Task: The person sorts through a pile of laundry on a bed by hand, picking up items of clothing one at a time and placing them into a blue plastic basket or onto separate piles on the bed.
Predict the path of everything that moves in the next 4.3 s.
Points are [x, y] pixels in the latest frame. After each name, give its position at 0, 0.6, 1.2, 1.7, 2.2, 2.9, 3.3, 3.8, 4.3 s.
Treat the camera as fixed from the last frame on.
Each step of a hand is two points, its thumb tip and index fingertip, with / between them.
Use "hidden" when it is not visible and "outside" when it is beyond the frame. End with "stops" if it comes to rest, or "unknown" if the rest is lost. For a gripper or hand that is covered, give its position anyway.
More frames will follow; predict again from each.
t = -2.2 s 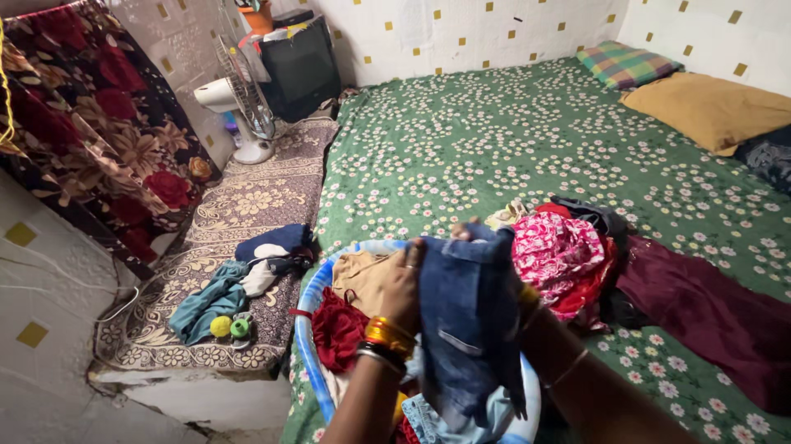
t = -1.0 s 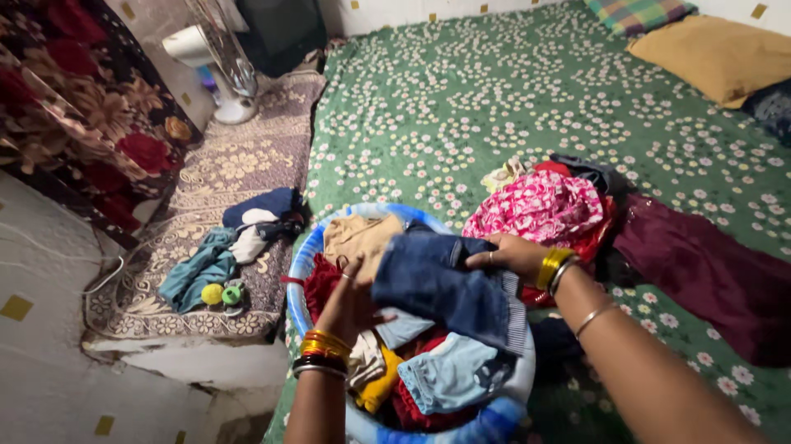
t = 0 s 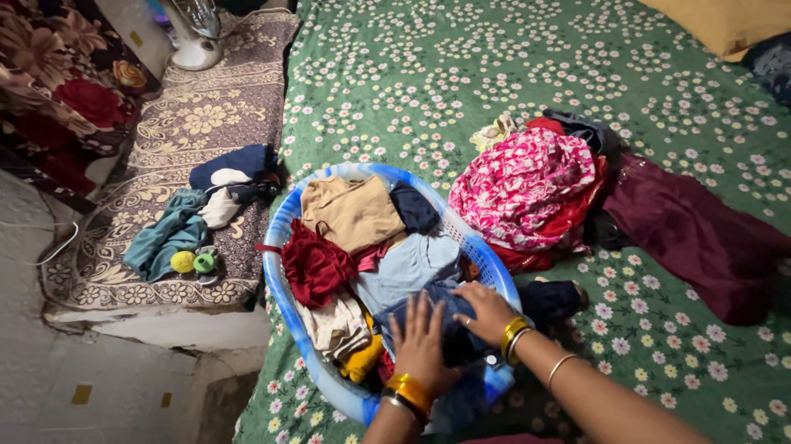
left hand: [461, 374]/[440, 302] [427, 297]/[426, 293] [418, 299]/[424, 300] [408, 297]/[415, 293] [462, 357]/[470, 324] [447, 367]/[427, 313] [452, 376]/[426, 318] stops
right hand: [455, 319]/[455, 291] [504, 333]/[512, 300] [455, 295]/[477, 287] [476, 284]/[474, 279] [456, 315]/[436, 318] [492, 313]/[490, 283] [435, 344]/[432, 302] [440, 372]/[433, 303] [441, 367]/[431, 300]

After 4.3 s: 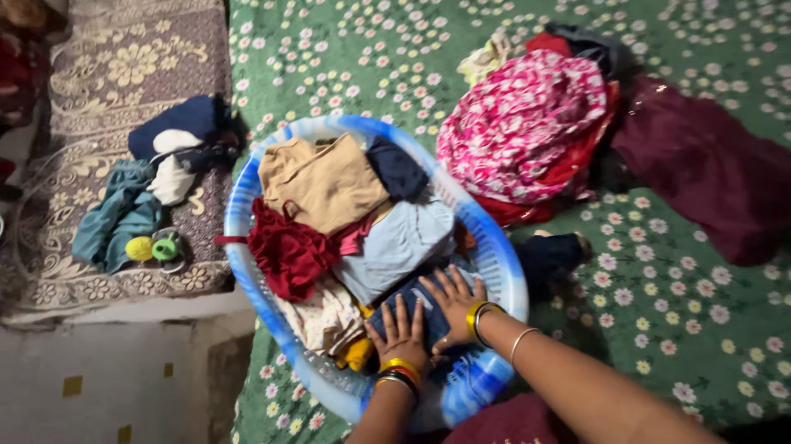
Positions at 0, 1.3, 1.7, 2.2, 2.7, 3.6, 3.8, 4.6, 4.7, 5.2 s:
navy shorts with beige waistband: [551, 257] [452, 217] [401, 344] [448, 329] [463, 286] [424, 250] [431, 268] [446, 307] [440, 312] [438, 308]
left hand: [446, 356]/[417, 299] [404, 257]/[435, 253] [401, 313]/[417, 303] [420, 283]/[443, 275] [427, 358]/[492, 351] [413, 296]/[398, 238] [374, 312]/[356, 274] [406, 367]/[385, 352] [410, 361]/[368, 338] [447, 371]/[419, 306]
right hand: [440, 353]/[424, 278] [516, 259]/[517, 261] [437, 347]/[423, 314] [480, 306]/[470, 281] [499, 254]/[488, 239] [415, 383]/[398, 338] [507, 310]/[468, 295] [497, 283]/[500, 249] [477, 291]/[477, 257] [429, 357]/[436, 281]

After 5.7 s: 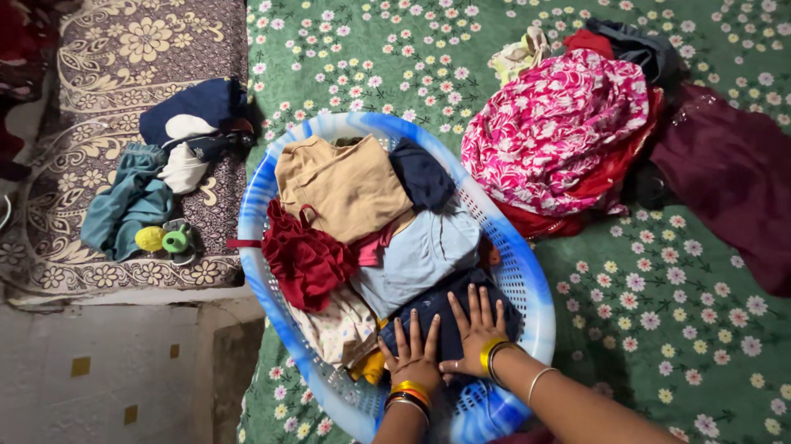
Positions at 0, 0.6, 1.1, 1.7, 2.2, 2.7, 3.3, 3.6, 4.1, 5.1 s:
pink and white floral garment: [556, 130] [556, 130] [556, 130] [556, 130] [575, 115] [568, 213] [616, 195] [627, 98] [605, 76] hidden
large red garment with gold trim: [596, 183] [596, 183] [596, 183] [596, 183] [596, 183] [609, 234] [634, 254] [609, 167] [550, 240] [561, 296]
small black shorts: [648, 185] [648, 185] [648, 185] [648, 185] [648, 185] [648, 185] [648, 185] [648, 185] [620, 199] [494, 174]
left hand: [451, 379]/[436, 317] [456, 380]/[435, 317] [513, 364]/[492, 305] [538, 295]/[536, 248] [508, 226]/[505, 218] [514, 252]/[514, 237] [555, 254]/[553, 225] [489, 193]/[481, 182] [494, 179]/[507, 173] [482, 172]/[487, 171]
right hand: [442, 371]/[454, 291] [451, 381]/[456, 302] [516, 330]/[523, 303] [549, 284]/[556, 252] [506, 189]/[532, 132] [522, 262]/[522, 255] [579, 182]/[570, 184] [555, 134]/[548, 133] [589, 216]/[600, 203] [563, 211]/[571, 180]

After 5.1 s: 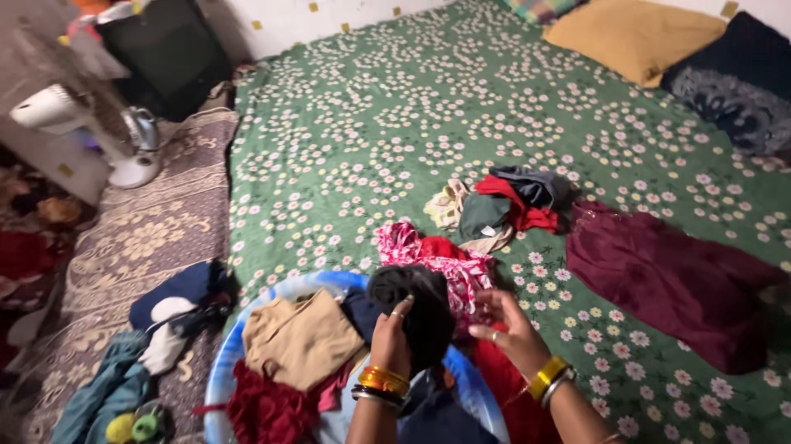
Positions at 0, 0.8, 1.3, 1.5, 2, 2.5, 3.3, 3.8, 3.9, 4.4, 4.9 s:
small black shorts: [413, 308] outside outside outside outside outside [409, 391] outside outside stops
left hand: [407, 307]/[413, 304] outside/[363, 378] [289, 436]/[308, 413] [304, 441]/[310, 420] outside/[378, 417] [355, 406]/[352, 393] outside outside outside outside outside
right hand: [473, 330]/[475, 302] [390, 398]/[389, 384] outside/[429, 419] [412, 410]/[430, 390] [412, 407]/[388, 368] outside/[392, 440] [460, 362]/[450, 354] [471, 429]/[465, 368] [470, 431]/[465, 375] outside/[444, 413] outside/[439, 418]

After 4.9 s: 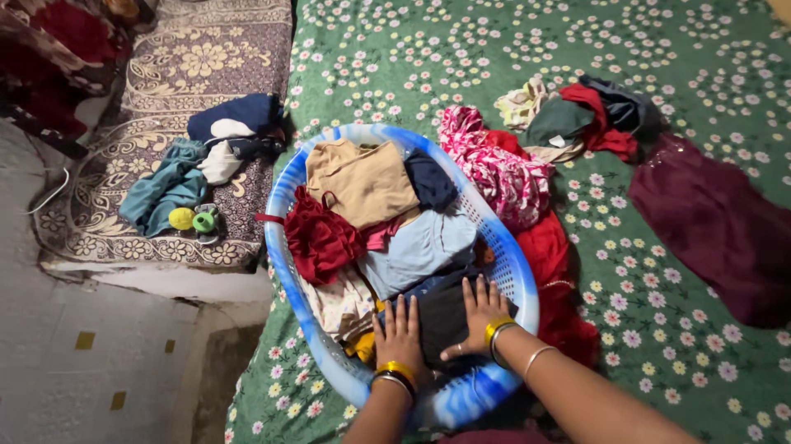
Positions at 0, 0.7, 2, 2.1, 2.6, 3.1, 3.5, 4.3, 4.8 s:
maroon garment: [717, 226] [717, 226] [717, 226] [717, 226] [637, 203] [607, 193] [574, 379] stops
dark green underwear: [559, 122] [559, 122] [559, 122] [559, 122] [559, 122] [559, 122] [559, 122] [551, 197] [600, 266]
small red garment: [598, 122] [598, 122] [598, 122] [598, 122] [598, 122] [598, 122] [598, 122] [592, 169] [634, 247]
pale yellow patterned garment: [518, 105] [518, 105] [518, 105] [518, 105] [518, 105] [518, 105] [518, 105] [543, 155] [591, 214]
small cream underwear: [554, 152] [554, 152] [554, 152] [554, 152] [554, 152] [554, 152] [554, 152] [527, 172] [584, 231]
left hand: [440, 374]/[409, 297] [414, 337]/[415, 301] [576, 272]/[573, 235] [569, 278]/[567, 245] [531, 245]/[514, 230] [549, 241]/[536, 191] [516, 257]/[504, 224] [517, 254]/[509, 229] [579, 273]/[564, 226]
right hand: [445, 358]/[469, 276] [442, 356]/[466, 275] [604, 267]/[618, 237] [632, 254]/[647, 225] [548, 259]/[542, 255] [573, 222]/[565, 209] [557, 176]/[572, 131] [539, 194]/[543, 192] [612, 276]/[595, 249]

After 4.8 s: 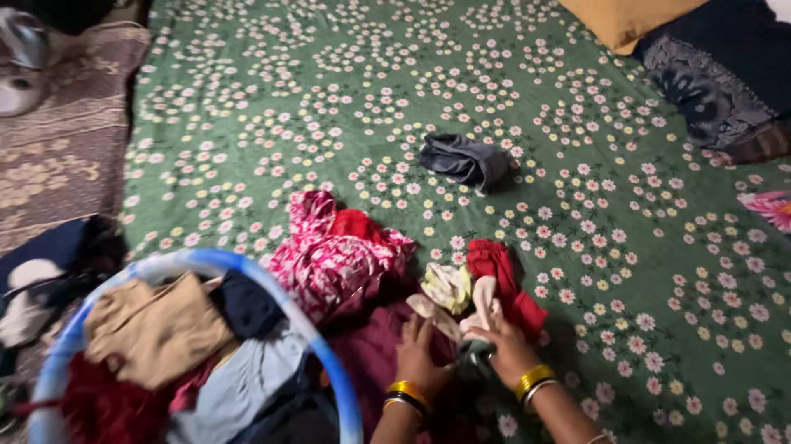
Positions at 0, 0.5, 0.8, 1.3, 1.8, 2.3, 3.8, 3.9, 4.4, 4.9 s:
dark green underwear: [476, 352] [474, 361] [423, 385] [200, 413] outside outside outside outside outside [213, 413]
small cream underwear: [451, 317] [406, 359] [417, 369] [436, 384] stops
left hand: [454, 367]/[431, 315] [449, 400]/[436, 348] [351, 392]/[360, 355] outside outside/[3, 442] outside outside outside outside outside/[109, 415]
right hand: [498, 353]/[474, 327] [488, 314]/[497, 302] [379, 362]/[389, 333] [343, 345]/[331, 332] [249, 412]/[257, 371] [284, 439]/outside [190, 434]/[207, 401] outside/[152, 443] [227, 429]/[206, 368] [221, 419]/[227, 393]

